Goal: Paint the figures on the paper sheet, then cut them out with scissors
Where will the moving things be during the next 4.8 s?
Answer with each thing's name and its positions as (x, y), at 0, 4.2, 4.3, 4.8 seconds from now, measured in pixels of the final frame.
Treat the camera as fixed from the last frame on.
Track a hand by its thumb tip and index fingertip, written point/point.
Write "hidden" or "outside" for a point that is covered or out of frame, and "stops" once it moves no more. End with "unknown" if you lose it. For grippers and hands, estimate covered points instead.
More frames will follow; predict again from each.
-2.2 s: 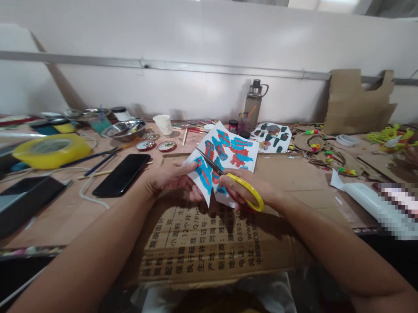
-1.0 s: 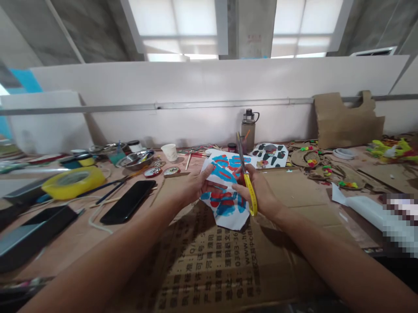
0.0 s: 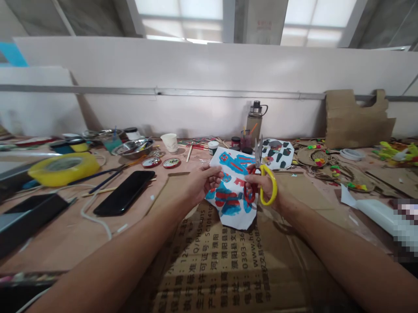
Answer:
white paper sheet with blue and red figures: (234, 191) (219, 173) (219, 165) (207, 147)
scissors with yellow and red handles: (260, 169) hidden (275, 169) (272, 164)
small paper piece with one blue figure: (233, 163) (192, 191) stops
left hand: (225, 169)/(219, 171) (203, 143)/(206, 144) (196, 136)/(200, 136) (187, 121)/(187, 123)

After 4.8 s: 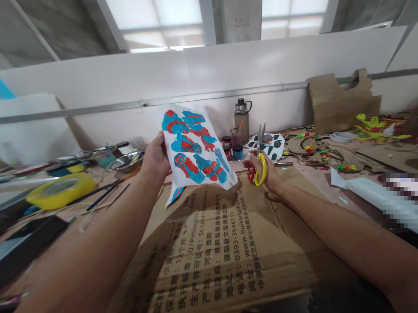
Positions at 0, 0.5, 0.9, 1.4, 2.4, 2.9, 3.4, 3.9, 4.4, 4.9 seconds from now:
white paper sheet with blue and red figures: (195, 150) (186, 138) (197, 151) (192, 168) (203, 173) (220, 172) (224, 181) (225, 182) (225, 184) (223, 186)
scissors with yellow and red handles: (259, 156) (247, 160) (254, 156) (245, 164) (250, 157) (260, 155) stops
left hand: (169, 127)/(170, 129) (167, 110)/(171, 116) (164, 128)/(172, 129) (164, 139)/(171, 140) (182, 143)/(188, 141) unknown
right hand: (246, 154)/(250, 155) (234, 163)/(238, 161) (239, 169)/(241, 156) (232, 176)/(236, 165) (231, 164)/(234, 162) (241, 163)/(246, 150) (244, 162)/(247, 151) (244, 164)/(247, 153) (241, 165)/(246, 155) unknown

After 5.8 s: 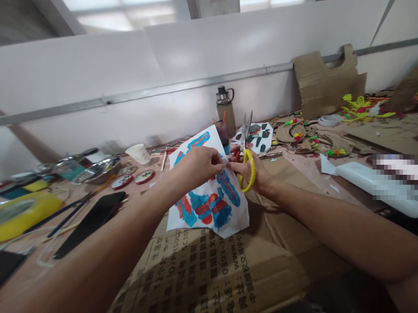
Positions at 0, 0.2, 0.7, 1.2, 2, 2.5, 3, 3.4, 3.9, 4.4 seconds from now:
white paper sheet with blue and red figures: (208, 188) (210, 189) (211, 190) (211, 189) (212, 190) (212, 188) (224, 165) (226, 159) (204, 177) (201, 178)
scissors with yellow and red handles: (244, 152) (245, 152) (245, 153) (244, 153) (244, 154) (245, 154) (257, 150) (257, 152) (247, 156) (260, 164)
left hand: (218, 166)/(219, 171) (219, 169)/(219, 173) (216, 168)/(221, 170) (219, 169)/(219, 174) (220, 169)/(219, 174) (220, 164)/(220, 167) (207, 180)/(199, 209) (210, 185)/(216, 182) (190, 173)/(204, 166) (186, 195)/(196, 175)
right hand: (226, 165)/(232, 152) (226, 166)/(231, 154) (227, 166)/(233, 156) (227, 169)/(232, 156) (227, 169)/(235, 159) (229, 168)/(235, 158) (232, 152)/(238, 154) (236, 147)/(240, 148) (226, 164)/(237, 158) unknown

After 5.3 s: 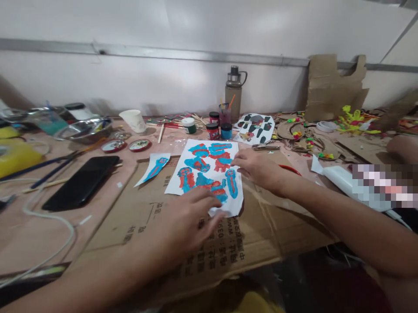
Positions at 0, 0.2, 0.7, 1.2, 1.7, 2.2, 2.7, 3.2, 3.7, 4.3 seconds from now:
left hand: (222, 211)/(222, 215) (245, 216)/(240, 210) (234, 193)/(228, 191) (234, 192)/(230, 193) (234, 192)/(230, 192) (235, 194)/(228, 189) (235, 195)/(228, 189) (236, 197)/(228, 191) stops

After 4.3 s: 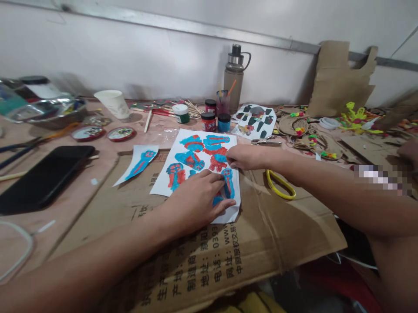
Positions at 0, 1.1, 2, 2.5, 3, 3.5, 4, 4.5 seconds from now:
right hand: (232, 164)/(233, 168) (235, 164)/(236, 167) (234, 167)/(233, 168) (233, 166)/(232, 167) (233, 165)/(235, 167) (233, 165)/(229, 164) (231, 167)/(229, 165) (227, 167)/(225, 162)

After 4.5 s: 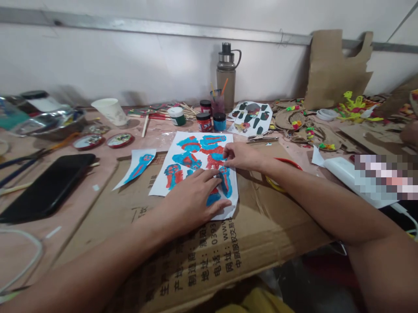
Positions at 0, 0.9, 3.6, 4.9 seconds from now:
white paper sheet with blue and red figures: (199, 167) (205, 174) (205, 174) (201, 175)
scissors with yellow and red handles: (278, 171) (278, 171) (278, 171) (275, 162)
left hand: (228, 200)/(222, 185) (205, 162)/(204, 168) (172, 148)/(154, 156) (156, 176)/(153, 187)
right hand: (225, 165)/(223, 160) (228, 168)/(220, 171) (240, 145)/(238, 151) (281, 168)/(279, 160)

